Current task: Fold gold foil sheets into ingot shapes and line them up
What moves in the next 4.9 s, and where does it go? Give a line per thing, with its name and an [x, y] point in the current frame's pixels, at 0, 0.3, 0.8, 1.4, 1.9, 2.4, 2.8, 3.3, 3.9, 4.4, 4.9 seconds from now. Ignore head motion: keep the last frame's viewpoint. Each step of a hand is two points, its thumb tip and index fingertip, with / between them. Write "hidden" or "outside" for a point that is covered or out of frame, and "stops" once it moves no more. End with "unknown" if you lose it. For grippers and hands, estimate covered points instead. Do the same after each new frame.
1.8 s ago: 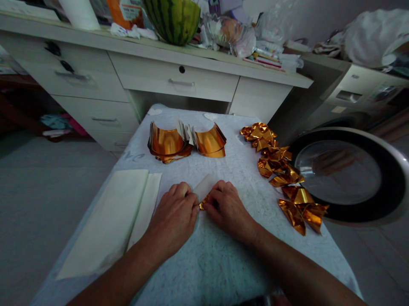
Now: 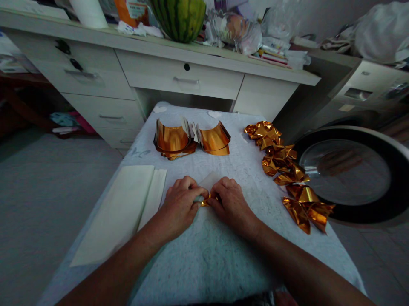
gold foil sheet with white backing: [207, 192] [207, 192] [208, 192] [208, 192] [208, 193] [210, 193] [213, 190] [212, 190] [213, 179] [211, 181] [216, 173]
left hand: [195, 203]/[209, 198] [198, 202]/[209, 198] [198, 201]/[207, 198] [195, 201]/[207, 199] [194, 203]/[207, 198] [199, 201]/[209, 197] [205, 201]/[209, 200] [205, 199]/[205, 173] [204, 183]/[196, 165] [196, 175]/[194, 162] [201, 180]/[197, 164]
right hand: [210, 198]/[212, 200] [209, 199]/[212, 200] [206, 201]/[211, 200] [207, 202]/[211, 200] [219, 202]/[213, 197] [224, 205]/[216, 196] [225, 183]/[224, 178] [221, 188]/[222, 182] [223, 186]/[223, 179] [220, 193]/[218, 186] [222, 182]/[221, 177]

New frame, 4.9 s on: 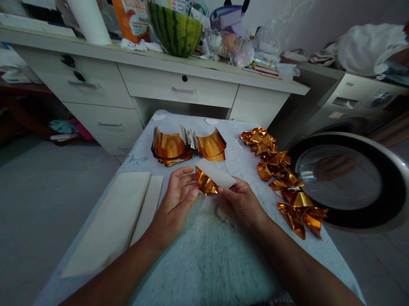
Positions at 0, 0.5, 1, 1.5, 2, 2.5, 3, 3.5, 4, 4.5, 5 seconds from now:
gold foil sheet with white backing: [211, 179] [205, 182] [204, 191] [201, 197] [200, 199] [199, 197] stops
left hand: [196, 186]/[193, 171] [201, 190]/[199, 173] [197, 193]/[199, 179] [194, 196]/[206, 187] [193, 197]/[205, 192] [191, 204]/[195, 209] [194, 207]/[194, 209] [194, 204]/[195, 210] [196, 207]/[195, 208] stops
right hand: [216, 188]/[216, 183] [211, 199]/[208, 192] [222, 205]/[212, 187] [217, 211]/[202, 214] [203, 214]/[200, 217] [203, 208]/[202, 211] [201, 205]/[201, 206] [202, 204]/[202, 205] [203, 204]/[203, 202] [204, 204]/[202, 201] [205, 204]/[203, 198]

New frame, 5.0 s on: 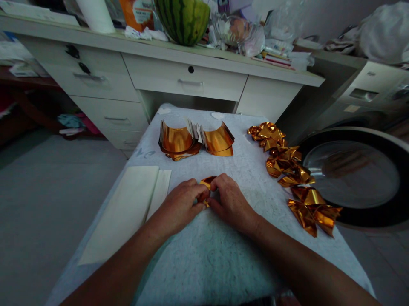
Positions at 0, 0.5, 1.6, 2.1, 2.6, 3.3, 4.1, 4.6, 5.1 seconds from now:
left hand: [205, 203]/[206, 204] [202, 206]/[207, 201] [205, 204]/[206, 202] [204, 204]/[206, 204] [202, 204]/[207, 202] [204, 198]/[208, 202] [201, 198]/[197, 191] [196, 181]/[195, 171] [195, 181]/[201, 181]
right hand: [213, 199]/[211, 193] [208, 201]/[211, 192] [211, 198]/[212, 201] [211, 198]/[212, 196] [215, 200]/[211, 191] [226, 180]/[223, 180] [215, 184]/[210, 178] [220, 184]/[218, 184] [217, 190]/[215, 192]

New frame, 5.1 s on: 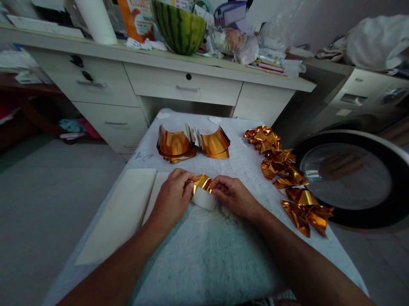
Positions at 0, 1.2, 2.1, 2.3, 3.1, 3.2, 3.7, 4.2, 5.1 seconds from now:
left hand: [191, 183]/[198, 183] [197, 194]/[206, 196] [201, 209]/[206, 209] [203, 213]/[207, 209] [202, 209]/[204, 213] [202, 208]/[203, 212] [204, 202]/[204, 207] stops
right hand: [213, 192]/[211, 193] [209, 222]/[210, 204] [217, 213]/[211, 207] [218, 209]/[209, 207] [217, 208]/[215, 210] [217, 206]/[215, 207] [217, 203]/[212, 199] [219, 202]/[212, 199] [216, 199]/[211, 198]

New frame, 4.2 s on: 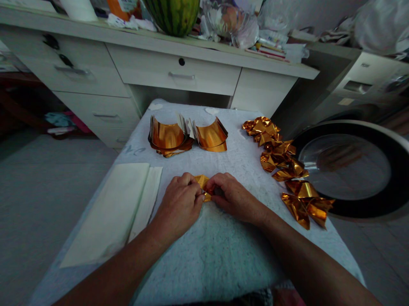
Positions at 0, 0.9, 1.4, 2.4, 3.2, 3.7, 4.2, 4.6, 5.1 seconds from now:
left hand: [201, 194]/[201, 200] [201, 195]/[201, 201] [201, 195]/[201, 200] [200, 196]/[203, 197] [198, 199]/[203, 195] [197, 199]/[202, 195] [197, 200]/[203, 195] [192, 205]/[202, 196] [186, 204]/[202, 192]
right hand: [217, 196]/[209, 193] [213, 194]/[208, 193] [213, 194]/[208, 197] [212, 194]/[206, 192] [212, 197]/[206, 188] [221, 201]/[207, 190] [214, 204]/[208, 196] [205, 200]/[206, 200] [208, 199]/[207, 200]

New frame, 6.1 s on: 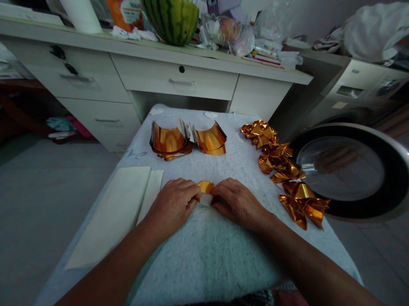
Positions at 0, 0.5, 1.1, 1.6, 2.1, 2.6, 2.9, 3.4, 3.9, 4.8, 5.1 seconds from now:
left hand: [193, 198]/[198, 203] [197, 198]/[200, 200] [198, 197]/[197, 201] [197, 195]/[195, 203] [195, 194]/[193, 202] [194, 192]/[193, 198] [193, 193]/[192, 196] [192, 193]/[194, 195] [195, 194]/[207, 194] [203, 193]/[207, 192] [201, 193]/[206, 192]
right hand: [215, 202]/[212, 198] [216, 198]/[211, 200] [218, 195]/[215, 199] [215, 193]/[215, 196] [214, 189]/[215, 195] [213, 189]/[217, 194] [212, 189]/[218, 195] [212, 188]/[218, 194] [215, 188]/[212, 190] [211, 192]/[207, 196] [210, 192]/[208, 195]

